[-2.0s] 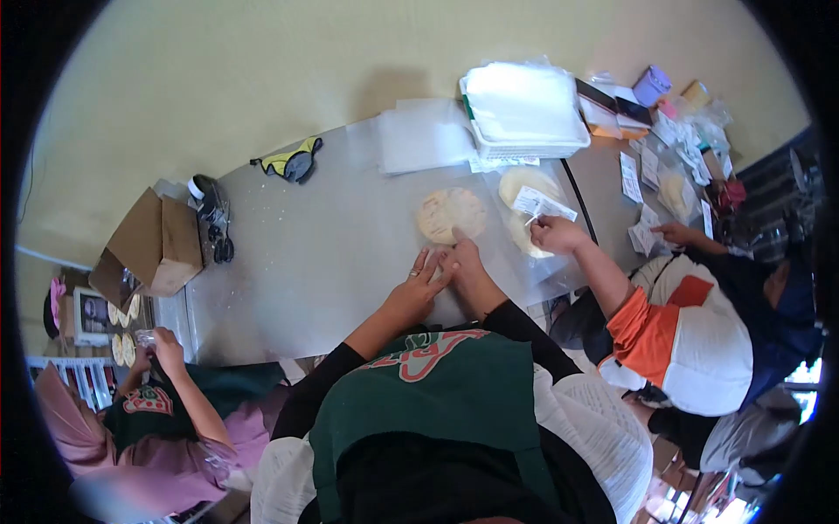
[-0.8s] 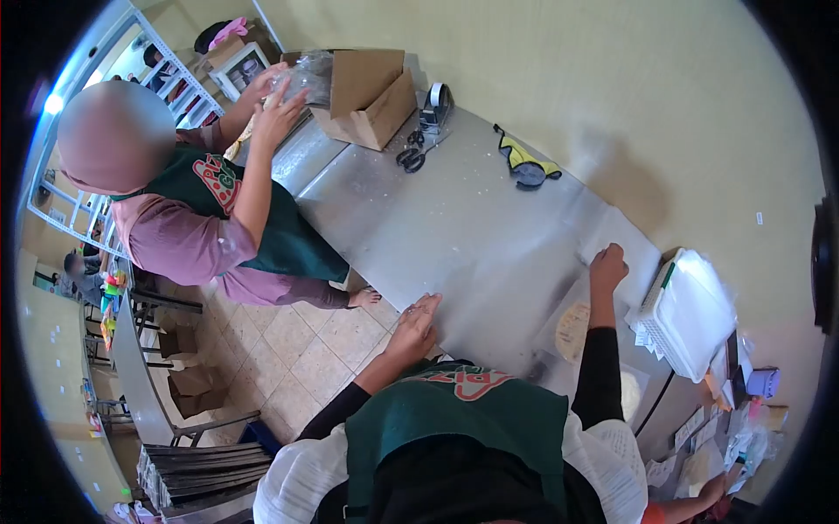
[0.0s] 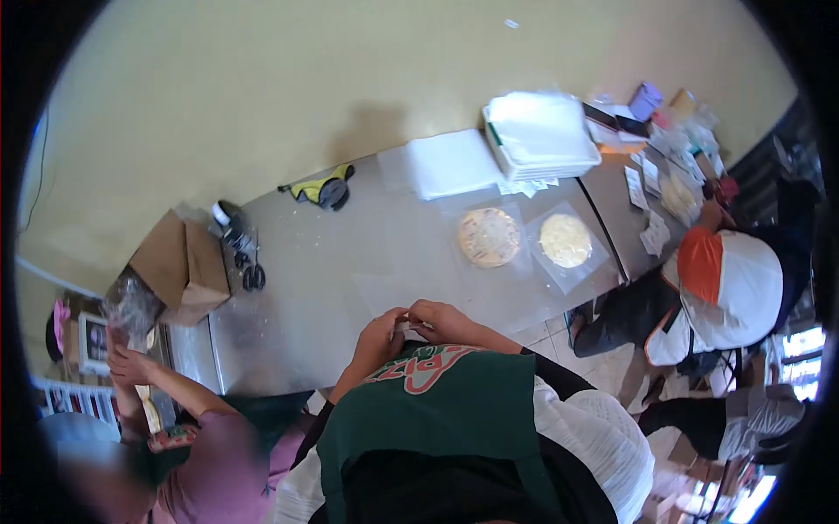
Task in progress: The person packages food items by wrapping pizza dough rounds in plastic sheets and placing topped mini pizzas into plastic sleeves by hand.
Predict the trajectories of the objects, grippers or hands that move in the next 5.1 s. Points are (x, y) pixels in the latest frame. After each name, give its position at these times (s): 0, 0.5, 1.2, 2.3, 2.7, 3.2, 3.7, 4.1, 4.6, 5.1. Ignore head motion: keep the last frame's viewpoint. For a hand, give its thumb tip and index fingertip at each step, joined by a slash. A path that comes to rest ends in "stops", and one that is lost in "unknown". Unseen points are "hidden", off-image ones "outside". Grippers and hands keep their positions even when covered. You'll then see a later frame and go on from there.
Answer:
clear plastic sleeve: (400, 301) (439, 292) (406, 286) (410, 280) (414, 257) (394, 252) (363, 280) (381, 272) (370, 291) (388, 285)
left hand: (400, 332)/(406, 314) (406, 310)/(420, 309) (369, 315)/(378, 302) (362, 328)/(375, 302) (355, 324)/(343, 312) (347, 308)/(289, 315) (337, 342)/(262, 373) (356, 329)/(274, 352) (352, 342)/(278, 354) (362, 327)/(292, 324)
right hand: (417, 327)/(413, 320) (472, 286)/(468, 277) (438, 287)/(433, 278) (453, 292)/(462, 256) (469, 264)/(501, 227) (469, 258)/(509, 212) (453, 267)/(477, 215) (468, 271)/(505, 226) (445, 270)/(472, 217) (459, 267)/(485, 227)

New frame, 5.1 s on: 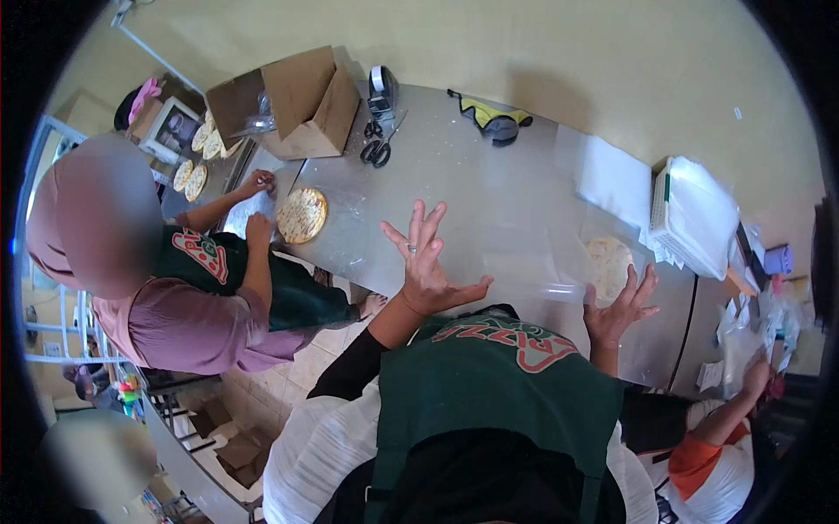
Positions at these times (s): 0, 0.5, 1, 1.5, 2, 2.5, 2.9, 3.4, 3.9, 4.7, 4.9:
clear plastic sleeve: (535, 255) (536, 281) (532, 280) (569, 292) (560, 348) (511, 405) (496, 403) (473, 399) (443, 393) (373, 175) (378, 171)
topped mini pizza: (302, 215) (302, 215) (302, 215) (302, 215) (302, 215) (302, 215) (302, 215) (302, 215) (302, 215) (409, 236) (410, 237)
left hand: (486, 276)/(439, 232) (471, 293)/(459, 253) (474, 281)/(481, 281) (508, 278)/(538, 277) (530, 321)/(563, 315) (484, 368)/(487, 370) (440, 282)/(445, 274) (458, 416)/(464, 411) (390, 392)/(402, 380) (374, 213)/(358, 199) (383, 212)/(367, 196)
right hand: (590, 283)/(633, 267) (587, 289)/(625, 268) (579, 298)/(579, 272) (602, 315)/(611, 301) (561, 386)/(577, 370) (510, 425)/(513, 424) (510, 422)/(517, 418) (506, 437)/(512, 431) (512, 335)/(510, 329) (437, 241)/(441, 250) (439, 237)/(436, 241)

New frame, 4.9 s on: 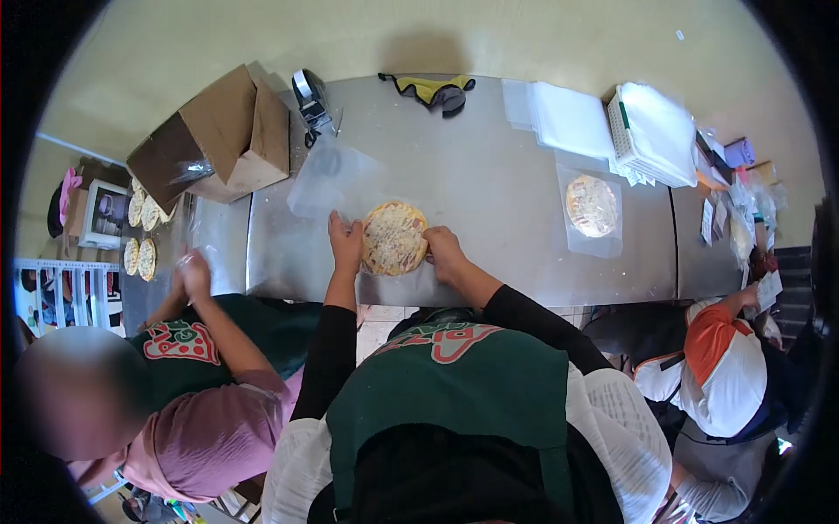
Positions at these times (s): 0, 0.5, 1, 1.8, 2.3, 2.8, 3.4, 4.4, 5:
clear plastic sleeve: (334, 181) (391, 174) (551, 130) (600, 212) (598, 208) (607, 226) (599, 214) stops
topped mini pizza: (393, 238) (457, 242) (578, 261) (577, 282) (603, 263) (618, 237) (613, 218) (604, 209) (599, 211)
left hand: (355, 222)/(331, 210) (417, 227)/(397, 203) (513, 181)/(534, 152) (571, 201)/(600, 195) (576, 231)/(598, 223) (593, 291)/(622, 274) (573, 280)/(598, 262) (503, 261)/(504, 255) (487, 302)/(485, 297)
right hand: (424, 229)/(421, 234) (480, 224)/(453, 219) (592, 249)/(568, 230) (597, 259)/(568, 244) (620, 261)/(607, 237) (633, 252)/(625, 225) (624, 233)/(616, 210) (621, 243)/(619, 241) (558, 146)/(558, 143)

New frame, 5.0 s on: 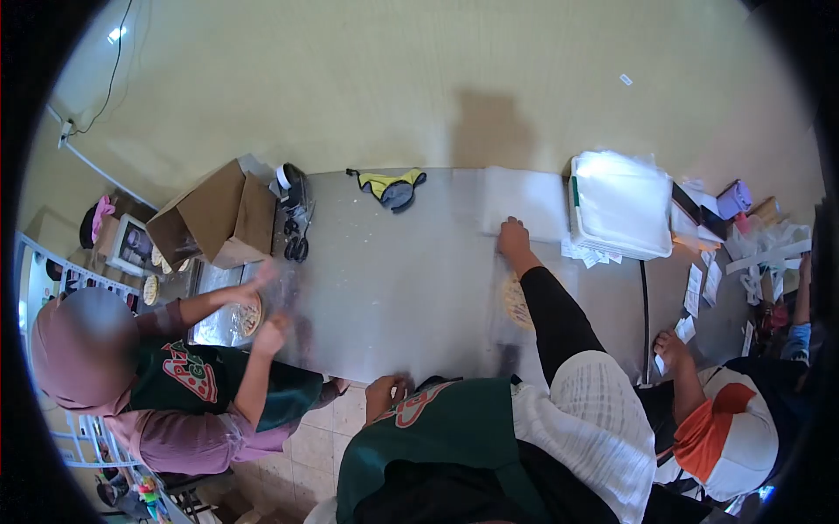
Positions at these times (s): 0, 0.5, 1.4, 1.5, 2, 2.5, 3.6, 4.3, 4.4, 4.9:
clear plastic sleeve: (522, 203) (516, 208) (503, 379) (495, 375) (436, 353) (356, 347) (264, 259) (344, 302) (353, 303) (388, 239)
topped mini pizza: (246, 314) (246, 314) (246, 314) (246, 314) (246, 314) (246, 314) (341, 325) (342, 326) (351, 329) (441, 365)
left hand: (403, 384)/(401, 379) (406, 376)/(405, 363) (464, 358)/(467, 360) (458, 344)/(462, 347) (390, 332)/(395, 335) (335, 317)/(350, 315) (240, 254)/(226, 250) (309, 299)/(305, 291) (318, 299)/(314, 292) (358, 256)/(351, 254)
right hand: (502, 234)/(504, 230) (514, 219)/(514, 213) (550, 397)/(550, 381) (565, 396)/(554, 378) (495, 330)/(505, 310) (384, 377)/(376, 352) (357, 320)/(381, 311) (353, 317)/(357, 312) (360, 318)/(357, 311) (477, 360)/(470, 342)

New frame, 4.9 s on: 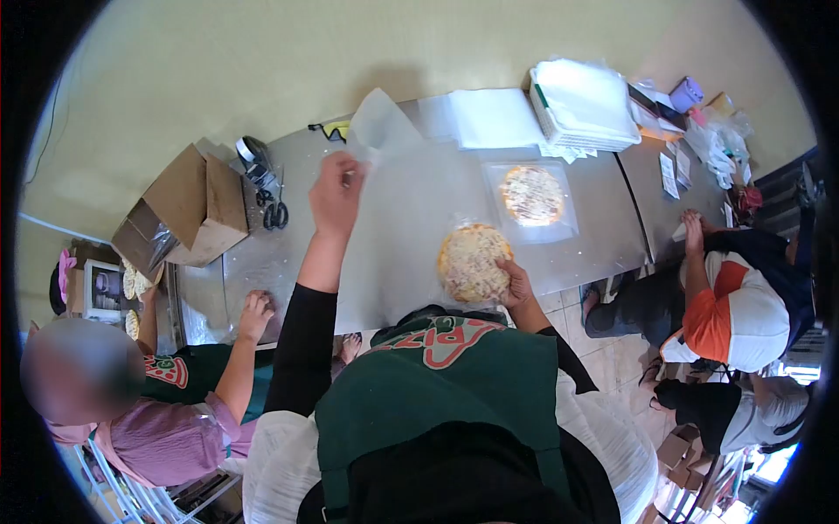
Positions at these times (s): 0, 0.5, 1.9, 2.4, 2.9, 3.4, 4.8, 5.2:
clear plastic sleeve: (389, 144) (418, 202) (458, 231) (480, 223) (476, 226) (470, 199) (535, 201) (537, 191)
topped mini pizza: (475, 263) (536, 253) (460, 271) (481, 268) (478, 254) (482, 221) (535, 193) (539, 185)
left hand: (361, 170)/(353, 169) (427, 234)/(429, 227) (443, 217)/(445, 191) (451, 237)/(455, 214) (442, 228)/(446, 201) (452, 243)/(461, 214) (510, 251)/(533, 236) (515, 227)/(511, 194)
right hand: (499, 262)/(484, 248) (561, 256)/(548, 237) (488, 240)/(457, 239) (506, 243)/(473, 236) (506, 235)/(479, 229) (511, 219)/(488, 205) (561, 228)/(559, 228) (554, 145)/(554, 131)

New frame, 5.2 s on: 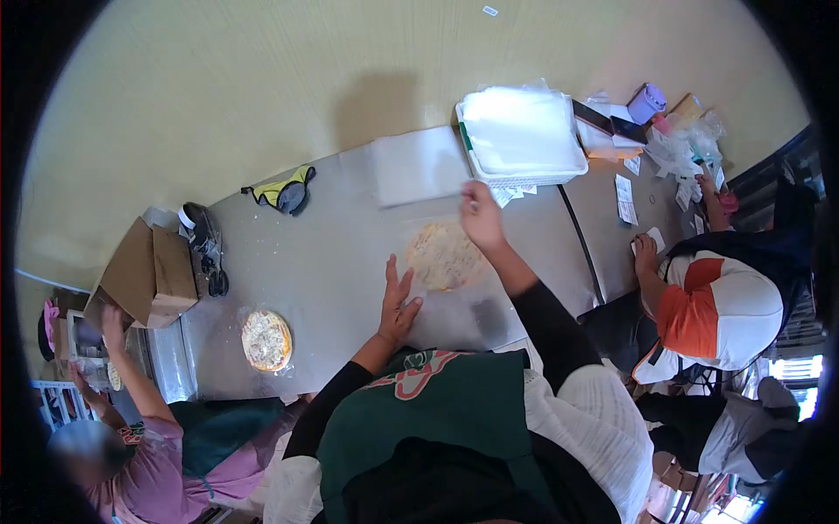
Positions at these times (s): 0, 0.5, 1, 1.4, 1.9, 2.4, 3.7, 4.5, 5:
clear plastic sleeve: (443, 262) (444, 257) (467, 255) (456, 264) stops
topped mini pizza: (444, 255) (443, 251) (467, 250) (455, 259) stops
clear plastic sleeve: (419, 166) (418, 162) (412, 129) (425, 248) (334, 302) (176, 290) (181, 316) (301, 300) (305, 297)
topped mini pizza: (266, 339) (266, 339) (266, 339) (266, 339) (266, 339) (266, 339) (258, 343) (382, 322) (374, 318)
left hand: (421, 302)/(413, 268) (411, 260)/(406, 258) (451, 261)/(421, 245) (366, 265)/(391, 244) (288, 306)/(299, 305) (188, 312)/(179, 322) (183, 334)/(176, 331) (316, 335)/(319, 325) (321, 337)/(319, 326)
right hand: (467, 201)/(466, 185) (439, 195)/(439, 191) (438, 153)/(438, 154) (458, 215)/(442, 219) (391, 274)/(384, 275) (328, 314)/(328, 313) (259, 340)/(258, 330) (394, 310)/(376, 302) (393, 301)/(368, 296)

